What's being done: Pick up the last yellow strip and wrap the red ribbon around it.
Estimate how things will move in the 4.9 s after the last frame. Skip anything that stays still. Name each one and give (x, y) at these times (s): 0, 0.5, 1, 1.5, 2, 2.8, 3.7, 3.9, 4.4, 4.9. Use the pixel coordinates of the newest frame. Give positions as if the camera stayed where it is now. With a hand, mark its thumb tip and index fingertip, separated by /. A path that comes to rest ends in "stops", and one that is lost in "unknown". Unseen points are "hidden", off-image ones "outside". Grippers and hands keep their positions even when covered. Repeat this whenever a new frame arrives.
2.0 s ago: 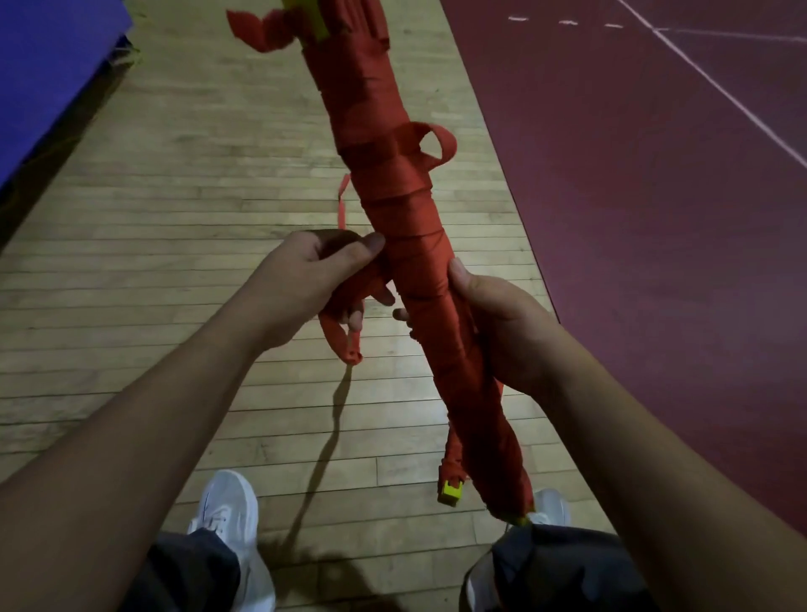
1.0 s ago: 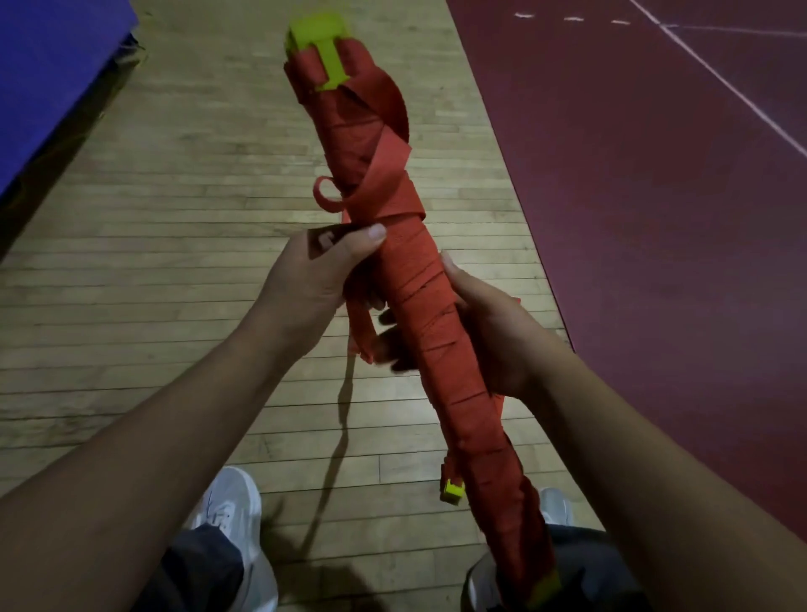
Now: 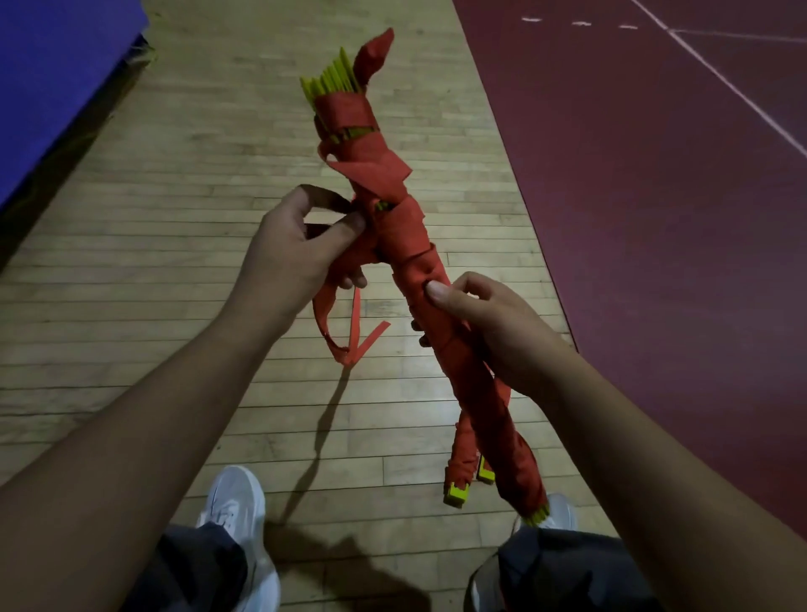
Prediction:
thick bundle of yellow strips wrapped in red ribbon: (431, 303) (427, 312) (429, 309) (436, 320) (432, 332) (440, 314) (432, 326) (439, 321) (443, 326) (437, 335)
left hand: (360, 213)/(352, 212) (391, 219)/(373, 228) (393, 225)/(404, 211) (384, 236)/(355, 230) (407, 231)/(362, 215) (395, 233)/(381, 225) (413, 230)/(380, 212) (410, 230)/(399, 203) (393, 229)/(386, 245) (431, 244)/(408, 240)
right hand: (420, 295)/(438, 302) (391, 323)/(445, 308) (446, 258)/(389, 325) (435, 268)/(408, 305) (390, 304)/(435, 315) (439, 264)/(413, 303) (408, 292)/(410, 304) (466, 244)/(402, 280) (438, 256)/(418, 299) (399, 305)/(431, 291)

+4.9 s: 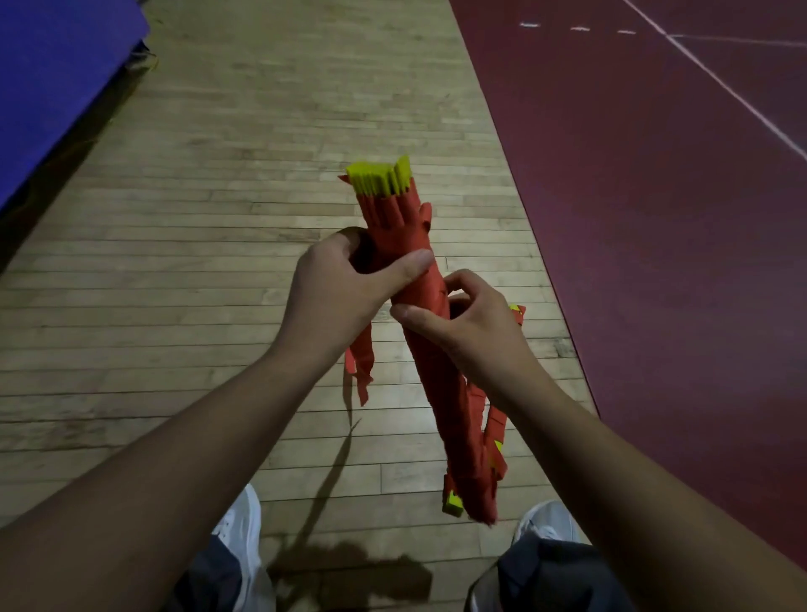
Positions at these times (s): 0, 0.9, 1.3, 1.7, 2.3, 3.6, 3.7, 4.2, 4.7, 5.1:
thick bundle of yellow strips wrapped in red ribbon: (431, 343) (443, 324) (453, 328) (440, 344) (420, 332) (430, 334) (423, 329) (427, 318) (440, 340) (421, 312)
left hand: (424, 250)/(401, 246) (386, 247)/(387, 246) (375, 237)/(389, 248) (421, 242)/(400, 250) (405, 236)/(401, 232) (421, 240)/(403, 242) (412, 237)/(401, 228) (359, 211)/(352, 232) (409, 265)/(388, 273) (403, 239)/(387, 249)
right hand: (392, 312)/(425, 297) (458, 260)/(411, 291) (436, 258)/(425, 301) (408, 296)/(421, 307) (432, 255)/(403, 308) (408, 306)/(408, 282) (431, 280)/(412, 307) (420, 320)/(415, 309) (404, 313)/(443, 312) (435, 290)/(429, 306)

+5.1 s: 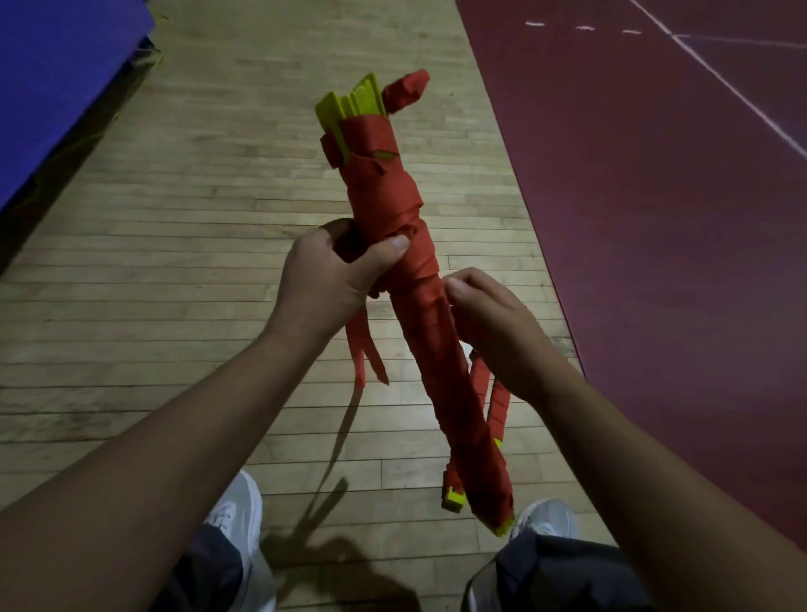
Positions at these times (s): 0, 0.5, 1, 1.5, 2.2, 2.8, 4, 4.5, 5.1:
thick bundle of yellow strips wrapped in red ribbon: (424, 309) (439, 289) (420, 309) (427, 304) (419, 305) (421, 263) (426, 252) (413, 266) (420, 279)
left hand: (407, 237)/(391, 247) (384, 244)/(382, 258) (418, 260)/(390, 280) (391, 230)/(379, 254) (405, 253)/(391, 283) (382, 235)/(387, 256) (393, 240)/(388, 268) (417, 257)/(396, 273) (399, 245)/(398, 258)
right hand: (438, 287)/(432, 303) (445, 288)/(421, 311) (400, 323)/(435, 307) (447, 296)/(414, 330) (397, 320)/(438, 307) (443, 290)/(426, 320) (453, 272)/(425, 309) (410, 298)/(436, 300) (444, 276)/(403, 320)

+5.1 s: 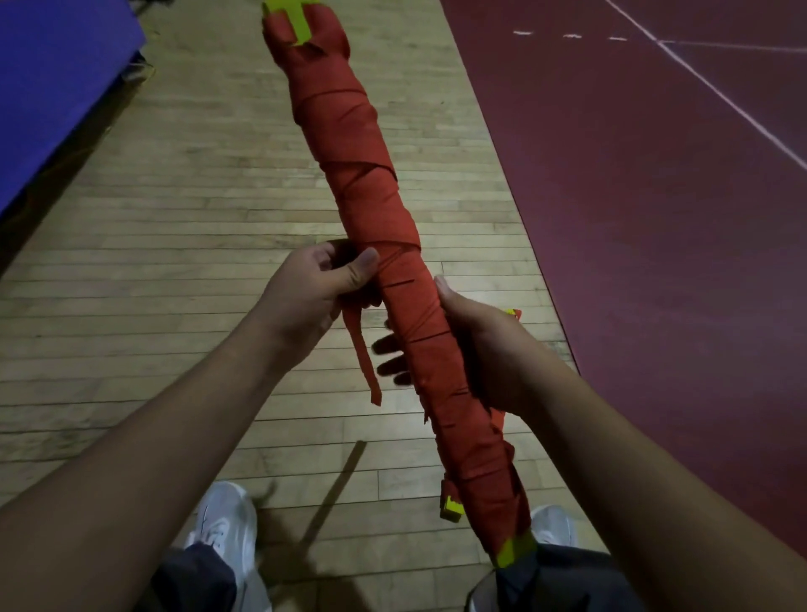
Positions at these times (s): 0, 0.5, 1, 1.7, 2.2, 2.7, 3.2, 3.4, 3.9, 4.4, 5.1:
thick bundle of yellow strips wrapped in red ribbon: (406, 288) (413, 252) (398, 262) (413, 251) (402, 270) (406, 286) (429, 245) (420, 252) (388, 249) (400, 244) (398, 260)
left hand: (384, 253)/(383, 266) (380, 255)/(377, 258) (406, 260)/(389, 257) (379, 275)/(382, 280) (410, 274)/(391, 286) (373, 257)/(379, 263) (371, 261)/(382, 259) (396, 262)/(394, 262) (388, 266)/(385, 259) (381, 262)/(389, 256) (409, 278)/(393, 268)
right hand: (430, 284)/(390, 329) (429, 283)/(411, 304) (388, 316)/(430, 304) (443, 279)/(418, 308) (399, 313)/(426, 303) (422, 282)/(397, 320) (450, 269)/(421, 292) (424, 285)/(417, 293) (429, 284)/(426, 296) (438, 296)/(407, 301) (392, 330)/(432, 297)

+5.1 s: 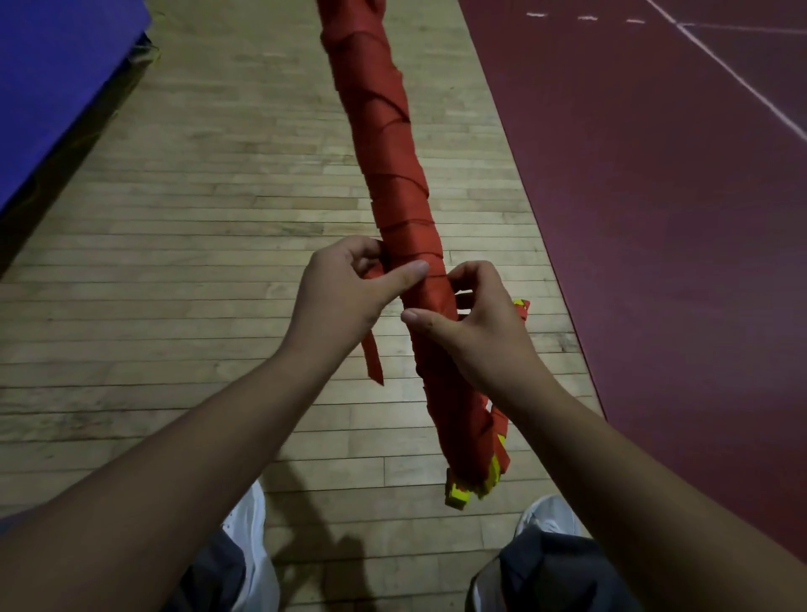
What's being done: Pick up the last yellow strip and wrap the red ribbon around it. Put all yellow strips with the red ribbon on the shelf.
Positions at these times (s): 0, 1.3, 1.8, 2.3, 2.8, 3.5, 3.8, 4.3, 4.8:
thick bundle of yellow strips wrapped in red ribbon: (412, 246) (415, 227) (414, 216) (425, 218) (415, 225) (430, 228) (453, 249) (449, 345) (447, 392)
thin bundle of yellow strips wrapped in red ribbon: (499, 419) (499, 419) (499, 419) (499, 419) (499, 419) (499, 419) (499, 419) (499, 419) (509, 362)
left hand: (423, 265)/(407, 254) (430, 262)/(416, 259) (407, 257)/(408, 239) (403, 262)/(416, 244) (423, 270)/(410, 262) (406, 276)/(413, 255) (450, 299)/(441, 286) (445, 360)/(442, 356) (446, 403)/(442, 402)
right hand: (405, 317)/(446, 284) (414, 301)/(449, 269) (455, 278)/(420, 295) (456, 307)/(430, 296) (416, 317)/(457, 278) (444, 305)/(425, 302) (434, 343)/(449, 325) (519, 375)/(519, 397) (497, 421)/(503, 432)

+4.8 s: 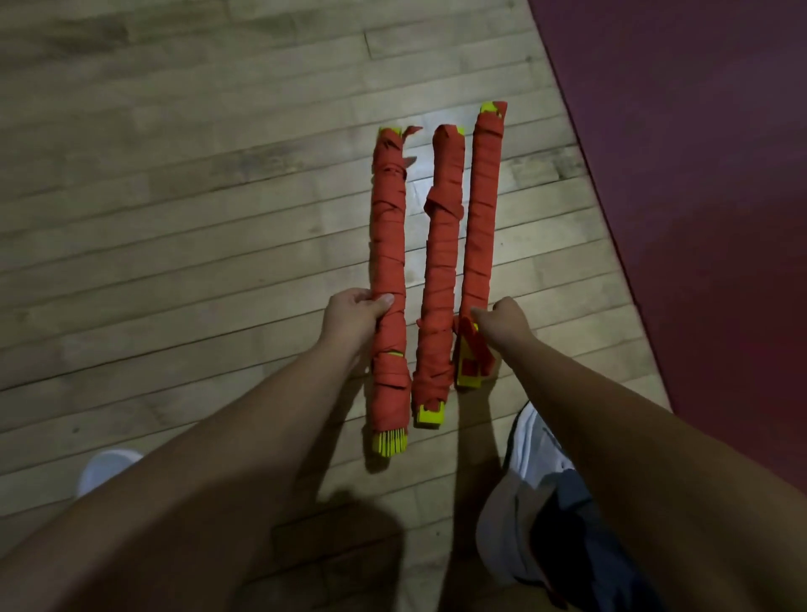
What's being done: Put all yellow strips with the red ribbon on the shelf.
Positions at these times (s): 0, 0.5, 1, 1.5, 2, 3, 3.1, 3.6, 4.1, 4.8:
thick bundle of yellow strips wrapped in red ribbon: (390, 284) (397, 283) (403, 285) (394, 283) (290, 138) hidden hidden hidden hidden hidden
medium bundle of yellow strips wrapped in red ribbon: (440, 271) (440, 271) (435, 275) (427, 277) (383, 135) hidden hidden hidden hidden hidden
thin bundle of yellow strips wrapped in red ribbon: (479, 246) (463, 268) (447, 268) (438, 267) hidden hidden hidden hidden hidden hidden
left hand: (390, 301)/(385, 300) (403, 317)/(388, 306) (403, 328)/(394, 310) (392, 307)/(395, 295) (300, 189)/(313, 167) unknown
right hand: (472, 308)/(482, 321) (462, 352)/(454, 338) (444, 337)/(449, 327) (432, 327)/(426, 309) (392, 216)/(371, 183) unknown

